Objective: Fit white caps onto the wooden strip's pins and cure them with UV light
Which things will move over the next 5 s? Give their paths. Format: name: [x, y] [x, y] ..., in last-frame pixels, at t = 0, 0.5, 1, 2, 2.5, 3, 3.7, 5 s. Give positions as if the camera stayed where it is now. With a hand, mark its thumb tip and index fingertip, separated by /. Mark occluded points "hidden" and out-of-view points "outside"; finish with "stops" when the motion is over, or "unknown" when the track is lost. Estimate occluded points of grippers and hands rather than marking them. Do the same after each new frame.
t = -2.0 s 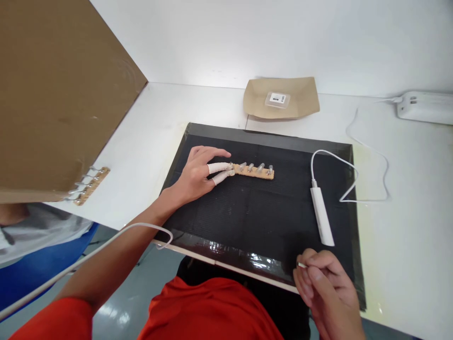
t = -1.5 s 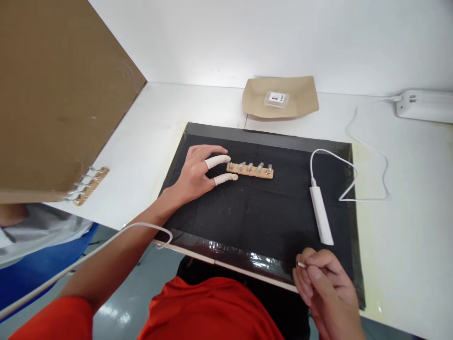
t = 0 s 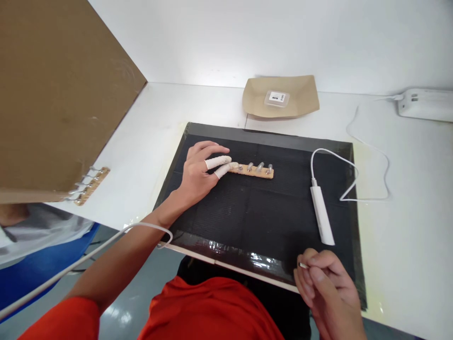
left hand: [231, 162]/[231, 161] [229, 164]/[229, 164] [225, 162]/[228, 163] [231, 171]/[233, 168] [231, 170]/[231, 163] [232, 168]/[233, 165] [234, 180]/[235, 154] unknown

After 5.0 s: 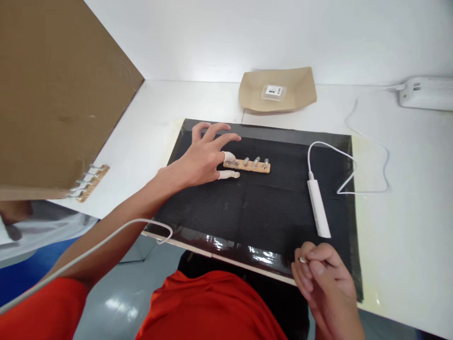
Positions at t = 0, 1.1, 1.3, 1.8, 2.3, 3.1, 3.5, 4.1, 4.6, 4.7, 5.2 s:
small thin white stick: [302, 260] [303, 260] [303, 260] [302, 259] [303, 260] [304, 261] [302, 260] [295, 255] stops
small translucent cap: [228, 158] [228, 158] [228, 158] hidden hidden hidden [223, 196] hidden hidden hidden [221, 194]
right hand: [309, 254]/[312, 262] [309, 253]/[311, 261] [308, 252]/[310, 261] [308, 254]/[310, 263] [309, 253]/[311, 262] [309, 253]/[311, 264] [306, 255]/[309, 264] [298, 252]/[304, 260] stops

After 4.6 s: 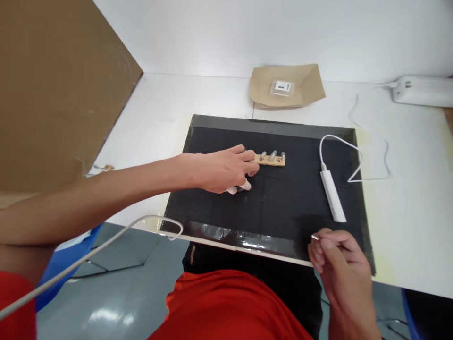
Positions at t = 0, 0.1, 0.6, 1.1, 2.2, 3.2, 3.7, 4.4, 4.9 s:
small thin white stick: [315, 238] [315, 237] [316, 239] [321, 242] stops
small translucent cap: hidden hidden [242, 187] [254, 150] hidden hidden hidden [246, 152] [246, 152]
left hand: [229, 181]/[234, 187] [229, 181]/[234, 187] [235, 181]/[236, 186] [252, 151]/[252, 149] [251, 148]/[253, 149] [255, 144]/[255, 148] [250, 150]/[248, 149] [244, 155]/[248, 145] [239, 153]/[253, 155]
right hand: [318, 235]/[324, 242] [318, 235]/[323, 242] [319, 235]/[325, 243] [328, 237]/[329, 243] [331, 240]/[332, 246] [333, 241]/[334, 246] [332, 241]/[333, 246] stops

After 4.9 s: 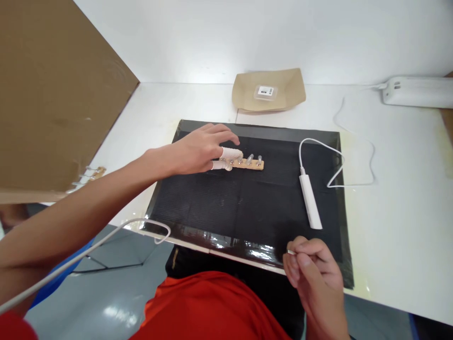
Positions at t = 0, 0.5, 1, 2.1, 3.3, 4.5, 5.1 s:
left hand: [217, 158]/[231, 159] [224, 169]/[233, 155] [212, 159]/[229, 153] [215, 154]/[215, 157] [217, 152]/[217, 153] [209, 153]/[217, 142] [223, 167]/[227, 156]

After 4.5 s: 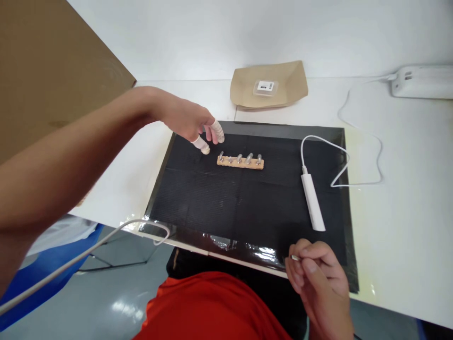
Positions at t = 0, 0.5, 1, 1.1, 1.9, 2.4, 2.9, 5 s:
left hand: [207, 153]/[216, 141] [222, 168]/[226, 156] [221, 159]/[227, 159] [221, 157]/[225, 159] [223, 158]/[223, 160] [226, 149]/[232, 148] [225, 147]/[232, 152] [225, 156]/[231, 148]

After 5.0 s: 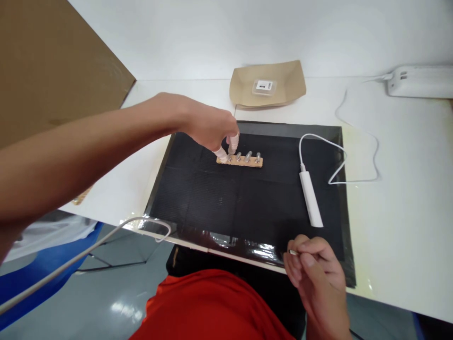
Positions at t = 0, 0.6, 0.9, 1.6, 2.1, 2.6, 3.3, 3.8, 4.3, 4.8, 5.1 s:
white UV lamp with cable: [311, 198] [311, 198] [311, 198] [311, 198] [311, 198] [311, 198] [311, 198] [308, 190] [348, 222] [319, 247] [311, 227]
small thin white stick: [293, 252] [294, 253] [293, 252] [294, 252] [293, 252] [280, 242] [244, 204] stops
left hand: [225, 154]/[231, 146] [227, 168]/[236, 152] [230, 167]/[232, 157] [238, 143]/[231, 150] [211, 171]/[227, 133] [204, 142]/[209, 131] [196, 131]/[204, 130] [185, 125]/[194, 125] [191, 129]/[198, 125] [190, 130]/[199, 122] [192, 138]/[195, 127]
right hand: [302, 247]/[301, 255] [302, 248]/[301, 254] [302, 249]/[301, 255] [301, 248]/[300, 254] [302, 248]/[301, 254] [284, 246]/[282, 239] [254, 208]/[248, 202] [305, 197]/[306, 200] [332, 222]/[335, 205] [295, 237]/[310, 223] [290, 224]/[307, 205]

